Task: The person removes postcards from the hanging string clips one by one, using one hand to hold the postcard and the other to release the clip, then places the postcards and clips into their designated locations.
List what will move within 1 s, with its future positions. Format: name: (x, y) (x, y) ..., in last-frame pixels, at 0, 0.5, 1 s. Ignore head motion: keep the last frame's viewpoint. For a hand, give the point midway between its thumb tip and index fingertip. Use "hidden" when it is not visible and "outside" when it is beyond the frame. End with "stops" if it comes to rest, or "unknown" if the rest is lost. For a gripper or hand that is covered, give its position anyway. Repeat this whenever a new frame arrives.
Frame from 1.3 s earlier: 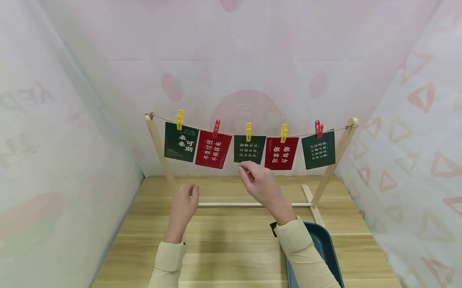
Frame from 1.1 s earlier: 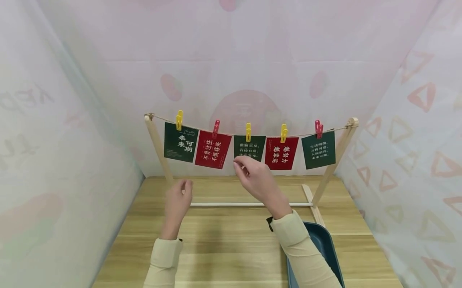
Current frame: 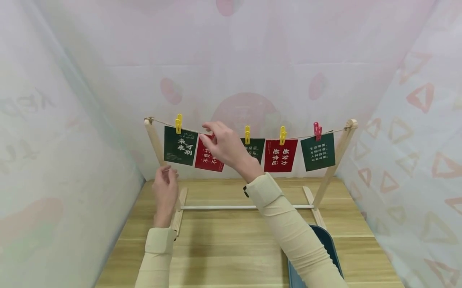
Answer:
left hand: (166, 167) (158, 157) (158, 155)
right hand: (196, 132) (183, 123) (172, 120)

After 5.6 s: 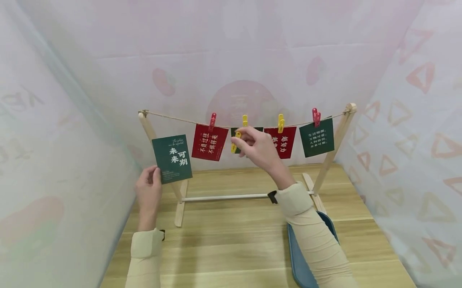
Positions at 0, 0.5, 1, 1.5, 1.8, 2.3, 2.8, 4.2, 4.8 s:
green postcard with large white characters: (172, 158) (173, 178) (176, 194) (185, 211) (189, 214) (196, 224) (203, 231) (206, 241) (207, 242)
yellow clothespin: (235, 142) (254, 176) (274, 193) (285, 196) (292, 203) (298, 218) (302, 225) hidden (306, 231)
left hand: (154, 168) (153, 186) (156, 203) (166, 217) (171, 218) (179, 227) (186, 235) (189, 244) (188, 242)
right hand: (227, 139) (244, 172) (264, 186) (273, 196) (281, 202) (287, 219) (293, 228) (292, 227) (293, 219)

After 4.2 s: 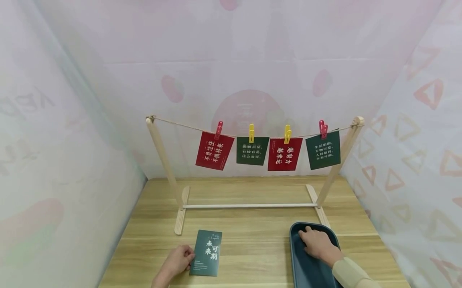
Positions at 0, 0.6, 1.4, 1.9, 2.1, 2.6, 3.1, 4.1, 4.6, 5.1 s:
left hand: (188, 255) (188, 253) (188, 230) (192, 220) (192, 217) (187, 202) (182, 190) (179, 163) (182, 158) (189, 155)
right hand: (296, 241) (297, 233) (297, 212) (278, 195) (272, 189) (263, 178) (251, 166) (231, 145) (223, 134) (217, 127)

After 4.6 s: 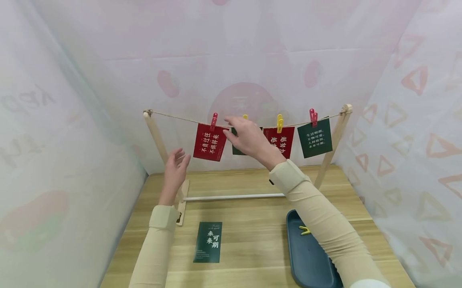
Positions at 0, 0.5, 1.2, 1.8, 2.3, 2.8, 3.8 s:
red postcard with white characters: (211, 142) (211, 142) (210, 143) (210, 144) (210, 144) (209, 143) (205, 153)
red clothespin: (214, 122) (214, 122) (215, 121) (215, 121) (215, 120) (215, 119) (224, 112)
left hand: (180, 152) (187, 148) (189, 151) (191, 152) (191, 154) (190, 154) (186, 164)
right hand: (218, 126) (212, 120) (208, 117) (207, 120) (206, 121) (207, 118) (220, 113)

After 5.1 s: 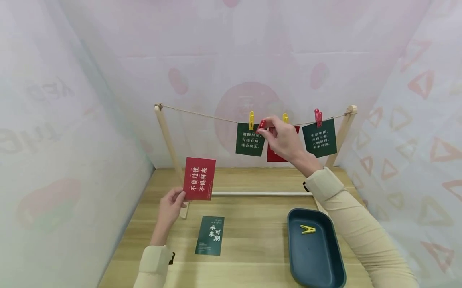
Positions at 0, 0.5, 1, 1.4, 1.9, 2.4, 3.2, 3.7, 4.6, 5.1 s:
red postcard with white characters: (199, 178) (200, 196) (200, 211) (201, 220) (207, 230) (209, 232) stops
red clothespin: (262, 126) (275, 146) (287, 175) (297, 196) (300, 224) hidden hidden (307, 242) stops
left hand: (180, 191) (180, 209) (182, 226) (185, 232) (190, 242) (192, 241) (190, 241) (184, 232) (191, 199) (200, 190)
right hand: (254, 129) (269, 152) (278, 177) (288, 198) (292, 228) (297, 241) (296, 241) (291, 224) (273, 168) (267, 141)

